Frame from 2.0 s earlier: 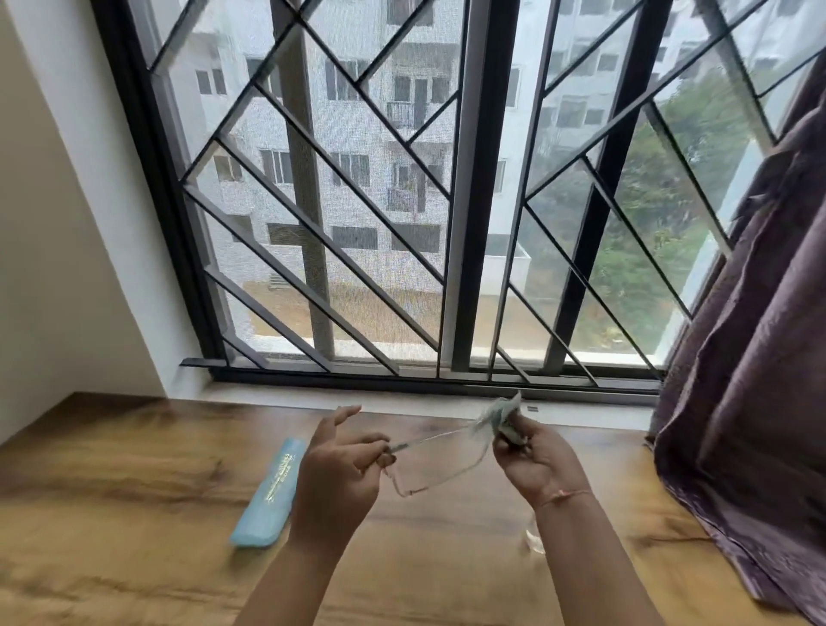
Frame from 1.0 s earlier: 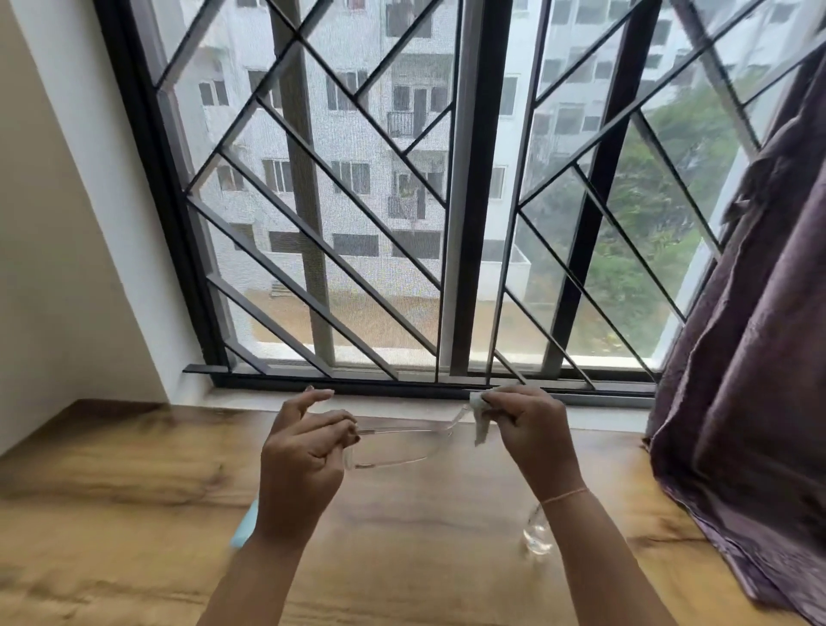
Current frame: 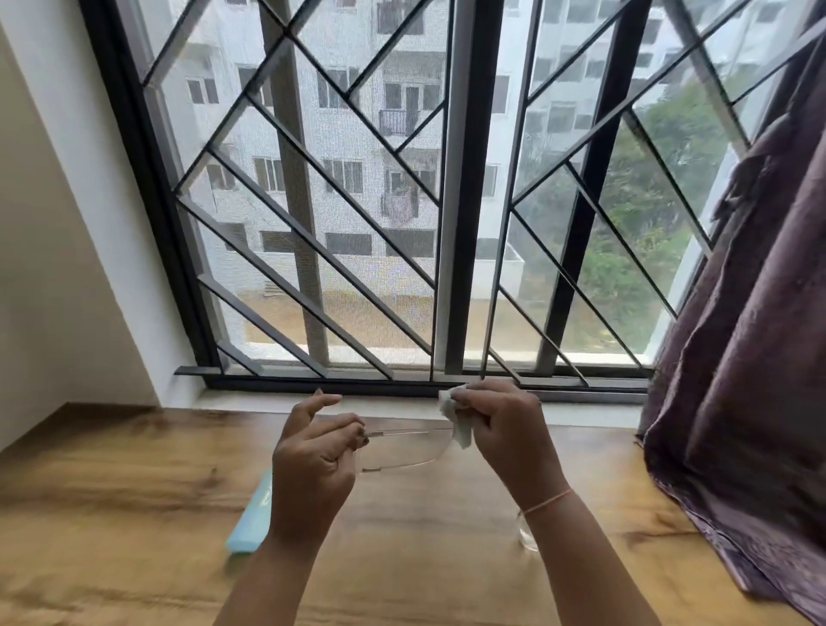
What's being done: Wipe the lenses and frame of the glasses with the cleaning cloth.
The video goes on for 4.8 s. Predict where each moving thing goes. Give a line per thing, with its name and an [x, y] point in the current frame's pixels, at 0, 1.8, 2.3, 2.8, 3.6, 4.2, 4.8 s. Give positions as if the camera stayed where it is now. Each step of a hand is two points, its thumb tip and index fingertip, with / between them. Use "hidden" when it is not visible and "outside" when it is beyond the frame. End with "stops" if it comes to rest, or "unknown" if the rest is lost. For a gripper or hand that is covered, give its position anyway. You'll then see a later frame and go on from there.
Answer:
clear-framed glasses: [381, 448] [378, 482] [376, 484] [393, 482] [408, 448] [415, 448] [415, 448]
pale green cleaning cloth: [456, 413] [512, 581] [487, 555] stops
left hand: [350, 433]/[363, 428] [330, 456]/[330, 449] [388, 455]/[396, 458] [387, 450]/[414, 460] [346, 438]/[352, 416] [351, 440]/[361, 419] [351, 441]/[362, 422]
right hand: [466, 400]/[450, 397] [498, 569]/[494, 543] [398, 438]/[388, 414] [422, 431]/[417, 428] [465, 440]/[464, 431] stops

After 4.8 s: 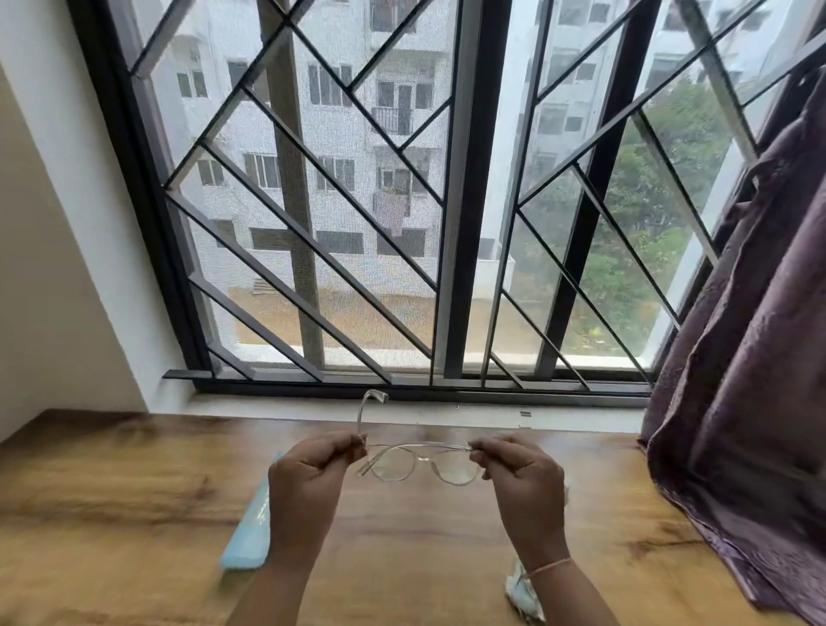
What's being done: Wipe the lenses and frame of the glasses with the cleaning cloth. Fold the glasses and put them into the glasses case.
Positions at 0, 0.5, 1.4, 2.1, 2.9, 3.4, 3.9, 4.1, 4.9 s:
clear-framed glasses: [422, 461] [409, 467] [421, 479] [394, 463] [412, 527] [416, 556] stops
light blue glasses case: [254, 525] [254, 525] [254, 525] [254, 525] [254, 525] [254, 525] [254, 525] [254, 525] [283, 479]
left hand: [354, 453]/[366, 433] [365, 454]/[375, 441] [398, 486]/[407, 463] [388, 462]/[380, 455] [367, 548]/[369, 510] [345, 575]/[362, 518] [349, 574]/[362, 517] [345, 564]/[363, 525] unknown
right hand: [473, 454]/[467, 442] [458, 468]/[452, 458] [459, 470]/[456, 454] [464, 475]/[456, 461] [465, 533]/[458, 525] [464, 554]/[458, 544] [467, 555]/[458, 545] [473, 548]/[465, 541] unknown

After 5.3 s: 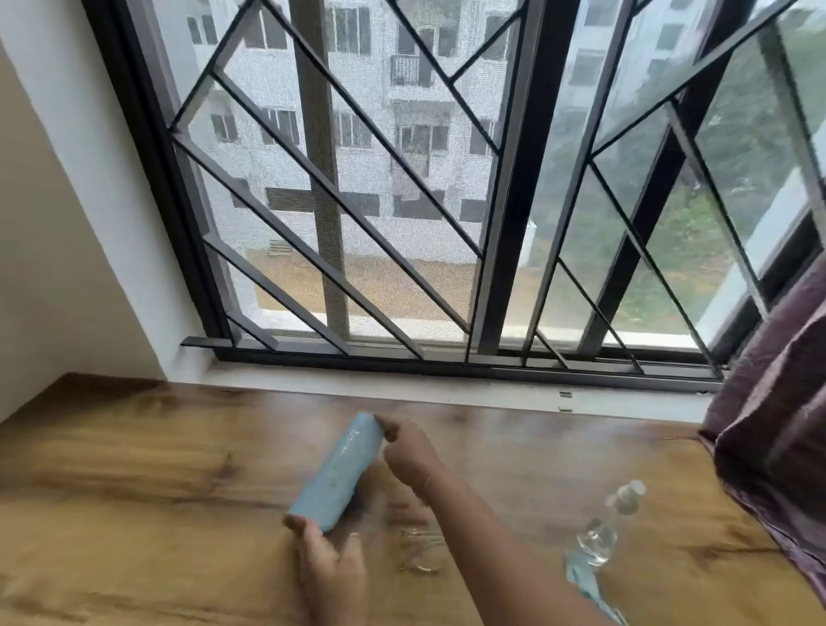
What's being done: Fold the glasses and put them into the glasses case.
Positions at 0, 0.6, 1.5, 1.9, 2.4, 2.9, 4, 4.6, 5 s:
clear-framed glasses: [445, 551] [445, 551] [445, 551] [445, 551] [445, 551] [445, 551] [460, 474] [450, 481] [450, 481]
light blue glasses case: [337, 474] [454, 476] [450, 475] stops
left hand: [359, 532]/[316, 505] [410, 512]/[428, 468] [409, 494]/[390, 438] [417, 494]/[391, 423] [421, 496]/[386, 423] [422, 494]/[389, 422] [423, 496]/[397, 425] [420, 495]/[393, 422] [417, 492]/[392, 425]
right hand: [388, 452]/[367, 421] [490, 507]/[475, 478] [499, 491]/[486, 457] [486, 437]/[484, 443] [491, 441]/[496, 415] [518, 544]/[505, 528] [515, 469]/[504, 467] [503, 463]/[491, 464] [524, 477]/[503, 461]

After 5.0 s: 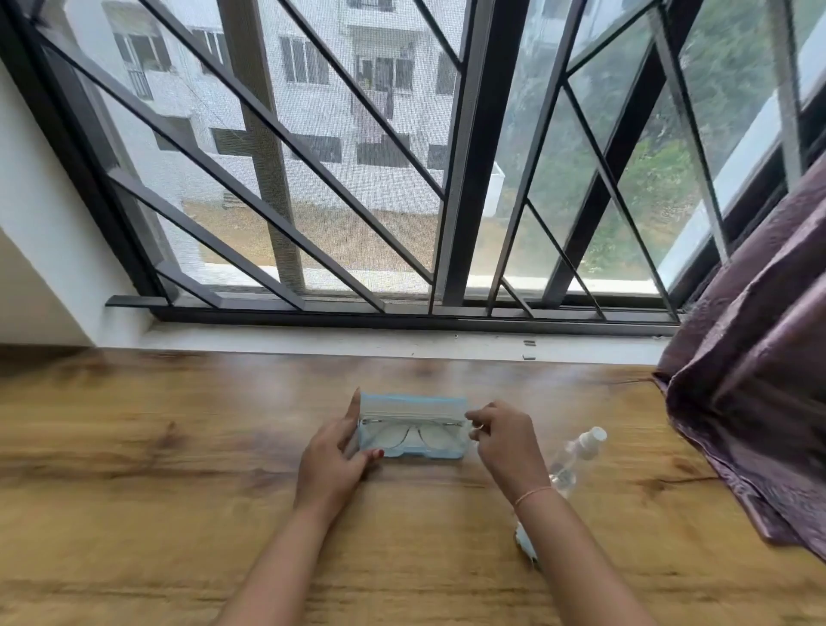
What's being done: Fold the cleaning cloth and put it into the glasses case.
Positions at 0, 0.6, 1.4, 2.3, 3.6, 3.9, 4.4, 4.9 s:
pale green cleaning cloth: [525, 542] [535, 530] [471, 570] [457, 574] [434, 486] [431, 531] [432, 546] [427, 537]
left hand: [378, 449]/[350, 383] [369, 500]/[348, 461] [463, 519]/[468, 530] [465, 497]/[462, 503] [376, 467]/[373, 469] [366, 599]/[372, 581] [375, 539]/[368, 551] [368, 503]/[358, 485]
right hand: [487, 428]/[467, 413] [535, 563]/[525, 551] [482, 550]/[482, 495] [475, 516]/[461, 492] [509, 469]/[500, 468] [493, 571]/[489, 559] [510, 544]/[478, 540] [462, 491]/[446, 476]

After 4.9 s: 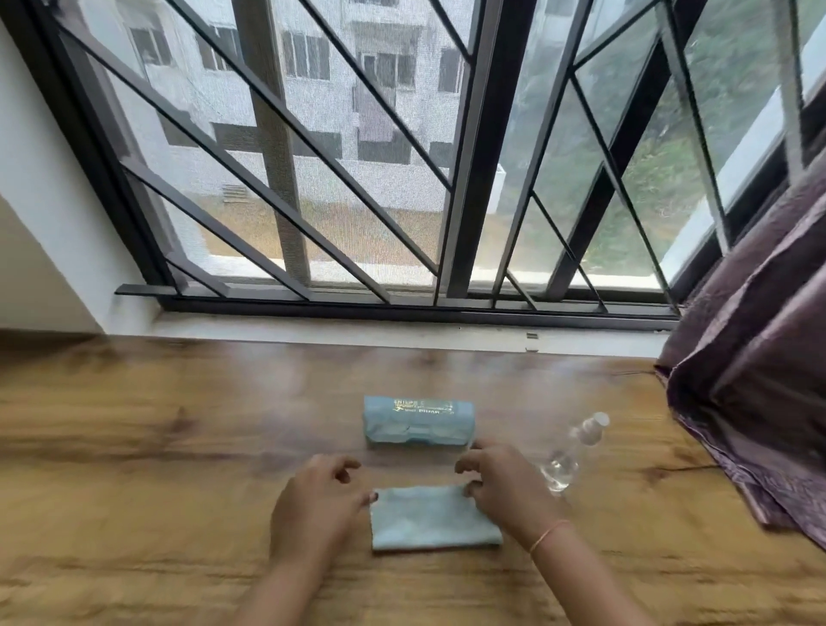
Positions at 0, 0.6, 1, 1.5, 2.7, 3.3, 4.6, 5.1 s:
pale green cleaning cloth: [432, 519] [434, 518] [452, 517] [471, 509] [457, 519] [424, 480] stops
left hand: [375, 486]/[366, 468] [403, 576]/[394, 564] [413, 529]/[418, 519] [484, 524]/[488, 537] [419, 521]/[423, 523] [393, 454]/[392, 454] [382, 445]/[368, 385] [380, 445]/[369, 381]
right hand: [466, 476]/[450, 462] [384, 485]/[378, 487] [439, 479]/[421, 474] [496, 490]/[482, 480] [481, 514]/[481, 514] [443, 461]/[445, 460] [440, 378]/[439, 382] [450, 424]/[449, 414]

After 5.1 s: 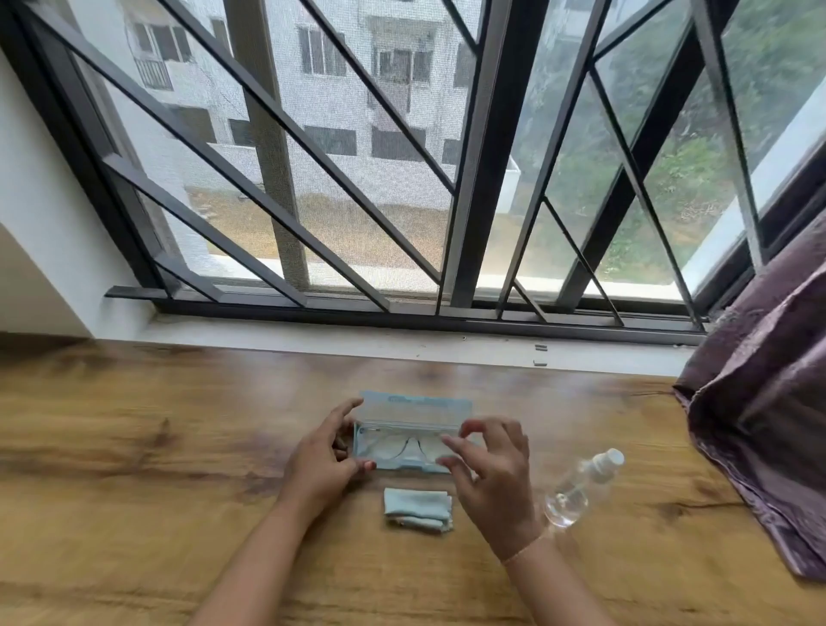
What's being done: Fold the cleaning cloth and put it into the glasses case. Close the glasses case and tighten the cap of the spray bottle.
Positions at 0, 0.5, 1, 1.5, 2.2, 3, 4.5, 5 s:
pale green cleaning cloth: [418, 509] [413, 508] [403, 468] [403, 428] [411, 428] hidden hidden hidden
light blue glasses case: [412, 434] [414, 433] [411, 432] [399, 432] [404, 439] [406, 449] [279, 472] [279, 471]
left hand: [372, 467]/[362, 397] [373, 472]/[364, 399] [373, 473]/[365, 401] [371, 470]/[361, 400] [375, 473]/[358, 407] [370, 466]/[362, 419] unknown
right hand: [446, 450]/[446, 439] [412, 505]/[410, 494] [419, 475]/[413, 468] [423, 437]/[421, 436] [434, 428]/[426, 397] [443, 470]/[427, 451] [324, 427]/[315, 401] [318, 425]/[308, 402]

